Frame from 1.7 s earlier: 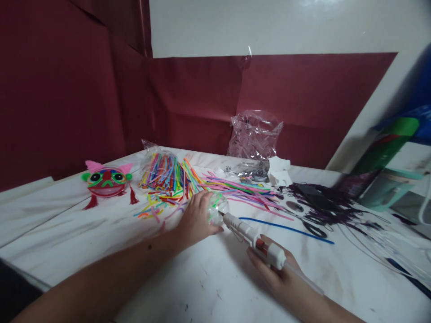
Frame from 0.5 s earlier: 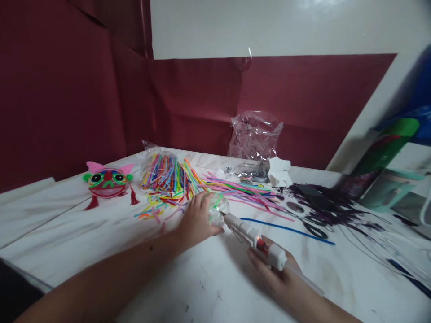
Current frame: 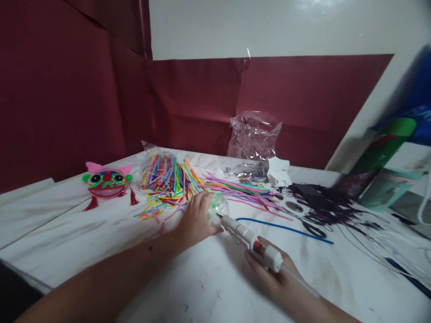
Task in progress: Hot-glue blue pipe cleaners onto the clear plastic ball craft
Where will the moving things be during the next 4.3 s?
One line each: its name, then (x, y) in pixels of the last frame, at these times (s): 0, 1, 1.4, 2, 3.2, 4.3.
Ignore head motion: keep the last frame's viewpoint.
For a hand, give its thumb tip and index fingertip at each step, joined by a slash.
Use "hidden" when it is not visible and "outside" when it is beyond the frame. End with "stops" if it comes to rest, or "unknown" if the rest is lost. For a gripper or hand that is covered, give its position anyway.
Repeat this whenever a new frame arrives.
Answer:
white hot glue gun: (253, 242) (261, 234) (260, 235) (257, 237) (253, 241) (261, 231)
right hand: (248, 255)/(254, 262) (253, 244)/(251, 244) (252, 245)/(250, 244) (251, 251)/(250, 256) (248, 255)/(249, 259) (252, 241)/(251, 246)

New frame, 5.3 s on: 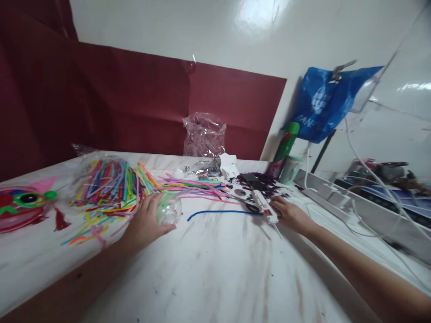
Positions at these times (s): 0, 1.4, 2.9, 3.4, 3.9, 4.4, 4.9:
clear plastic ball: (169, 209) (173, 217) (170, 219) stops
blue pipe cleaner: (226, 212) (226, 212) (177, 211) (176, 213) stops
left hand: (170, 222)/(164, 195) (178, 243)/(170, 200) (176, 240)/(168, 200) (176, 241)/(169, 201) (178, 245)/(170, 201) (174, 241)/(168, 200) (175, 243)/(169, 200)

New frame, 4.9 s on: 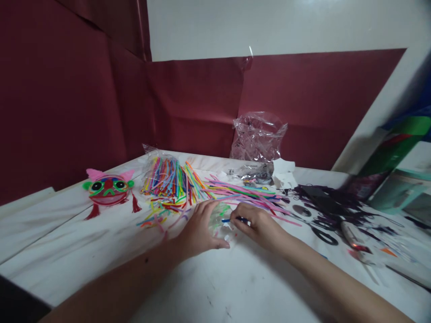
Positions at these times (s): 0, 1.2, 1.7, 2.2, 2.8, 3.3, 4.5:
left hand: (227, 249)/(220, 203) (220, 220)/(217, 203) (220, 220)/(217, 203) (218, 218)/(216, 202) (214, 211)/(215, 202) (217, 212)/(215, 204) (213, 211)/(215, 203)
right hand: (233, 219)/(232, 226) (237, 217)/(238, 218) (233, 218)/(237, 218) (233, 221)/(238, 217) (229, 221)/(236, 218) stops

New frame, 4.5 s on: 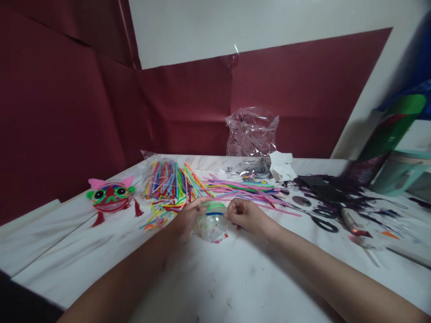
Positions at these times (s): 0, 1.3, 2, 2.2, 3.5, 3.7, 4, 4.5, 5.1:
blue pipe cleaner: (217, 214) (221, 211) (222, 211) (220, 212) (216, 216) (219, 217) (221, 216) (220, 214) (231, 212)
left hand: (209, 209)/(212, 202) (209, 212)/(210, 201) (208, 216)/(212, 197) (208, 216)/(212, 200) (212, 210)/(210, 204) (216, 217)/(210, 204) (213, 217)/(209, 203) (209, 215)/(208, 203) (208, 213)/(212, 198)
right hand: (223, 217)/(231, 216) (229, 214)/(232, 212) (232, 210)/(238, 214) (228, 212)/(240, 216) (220, 218)/(234, 223) (221, 218)/(233, 222) (227, 217)/(235, 220) (228, 216)/(232, 219) (228, 203)/(233, 209)

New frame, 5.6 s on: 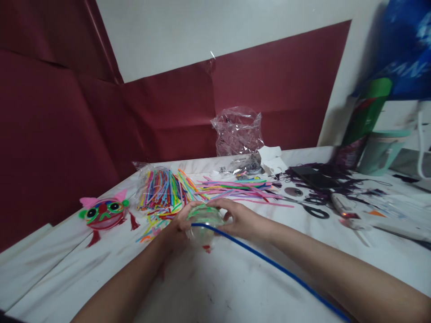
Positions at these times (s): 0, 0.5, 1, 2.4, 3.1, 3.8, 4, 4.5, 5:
blue pipe cleaner: (268, 260) (268, 255) (273, 258) (213, 223) (214, 220) (214, 222) (249, 193) (219, 215) (212, 217)
right hand: (213, 231)/(203, 209) (215, 246)/(203, 206) (220, 238)/(207, 210) (214, 223)/(223, 218) (223, 219)/(223, 220) (221, 215)/(216, 224) (221, 215)/(217, 225) (219, 216)/(217, 216) (218, 213)/(217, 219)

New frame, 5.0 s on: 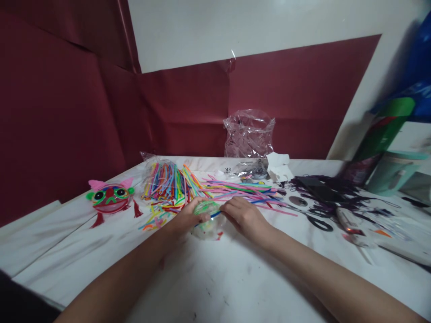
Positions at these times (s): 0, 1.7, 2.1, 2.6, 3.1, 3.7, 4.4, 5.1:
clear plastic ball: (208, 220) (205, 213) (209, 213) (207, 210) (205, 209) (207, 212) stops
white hot glue gun: (351, 228) (351, 228) (351, 228) (357, 228) (364, 200) (251, 217) (252, 221) (249, 222)
blue pipe cleaner: (217, 214) (227, 194) (228, 195) (225, 190) (221, 185) (225, 188) (229, 191) (231, 191)
left hand: (210, 218)/(210, 203) (205, 209)/(205, 195) (209, 208)/(206, 193) (208, 206)/(204, 191) (205, 203)/(204, 192) (201, 209)/(204, 193) (205, 211)/(204, 193) (206, 211)/(204, 193)
right hand: (223, 211)/(222, 216) (300, 145)/(293, 141) (379, 223)/(370, 216) (370, 237)/(367, 232) (366, 213)/(343, 210) (246, 228)/(241, 236) (245, 232)/(242, 239) (247, 233)/(243, 242)

